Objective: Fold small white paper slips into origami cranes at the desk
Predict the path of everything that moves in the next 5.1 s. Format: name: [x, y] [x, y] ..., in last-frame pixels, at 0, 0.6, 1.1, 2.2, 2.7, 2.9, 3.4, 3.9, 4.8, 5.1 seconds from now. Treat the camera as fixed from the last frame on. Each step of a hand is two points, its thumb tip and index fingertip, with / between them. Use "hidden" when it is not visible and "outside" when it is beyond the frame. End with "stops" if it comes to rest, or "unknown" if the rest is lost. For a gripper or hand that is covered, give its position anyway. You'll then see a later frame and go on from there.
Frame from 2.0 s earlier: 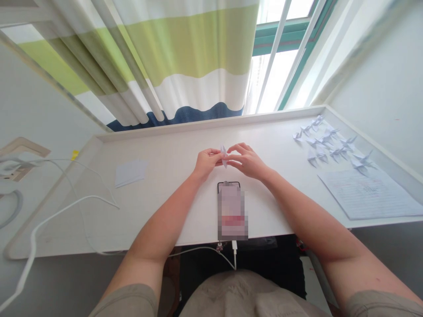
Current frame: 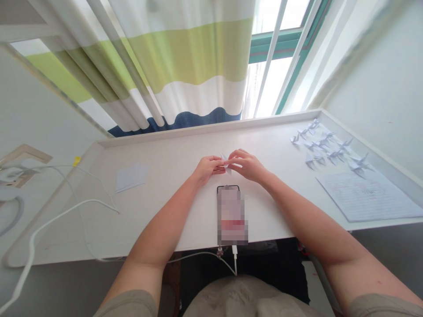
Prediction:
right hand: [228, 166]/[224, 167] [227, 161]/[232, 164] [225, 163]/[232, 162] [226, 159]/[227, 163] [226, 182]/[222, 162] [229, 159]/[227, 162] [229, 156]/[227, 158] [231, 163]/[221, 160] [227, 160]/[230, 162] [225, 160]/[233, 158]

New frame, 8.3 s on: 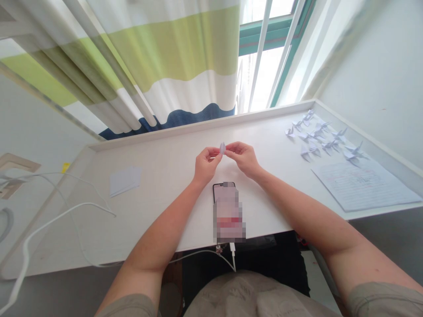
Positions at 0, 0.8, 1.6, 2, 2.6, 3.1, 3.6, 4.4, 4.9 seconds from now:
right hand: [223, 152]/[226, 150] [221, 155]/[225, 151] [222, 154]/[223, 150] [223, 153]/[220, 147] [221, 155]/[219, 159] [222, 156]/[219, 159] [223, 156]/[222, 158] [220, 151]/[223, 155] [225, 150]/[224, 145]

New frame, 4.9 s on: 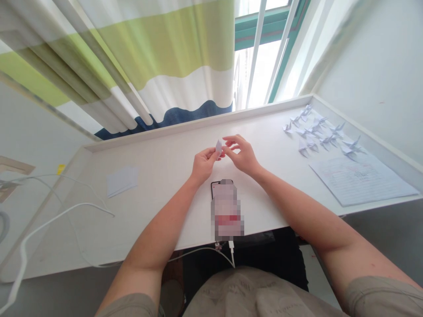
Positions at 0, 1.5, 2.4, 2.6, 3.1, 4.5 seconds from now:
left hand: [223, 151]/[223, 150] [223, 149]/[224, 152] [212, 143]/[218, 147] [214, 144]/[218, 147] [219, 148]/[218, 148] [221, 149]/[218, 152]
right hand: [222, 148]/[221, 142] [220, 149]/[218, 149] [217, 155]/[210, 153] [217, 156]/[211, 155] [215, 150]/[219, 156] [218, 150]/[221, 152]

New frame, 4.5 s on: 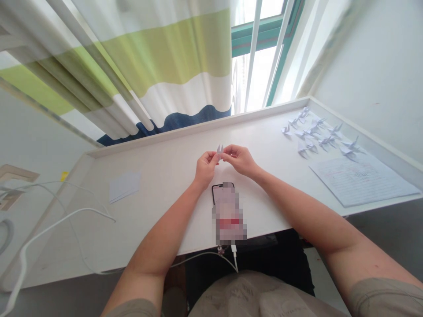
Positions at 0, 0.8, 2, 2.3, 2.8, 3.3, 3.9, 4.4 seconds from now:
left hand: [221, 153]/[218, 156] [222, 154]/[218, 156] [226, 155]/[223, 154] [225, 155]/[222, 157] [225, 156]/[225, 156] [224, 160]/[222, 156] [227, 160]/[226, 162] [225, 155]/[226, 158]
right hand: [219, 154]/[221, 156] [222, 152]/[222, 153] [227, 142]/[226, 152] [224, 149]/[224, 152] [224, 149]/[225, 154] [222, 157]/[223, 154] [226, 155]/[229, 156] [223, 157]/[227, 159]

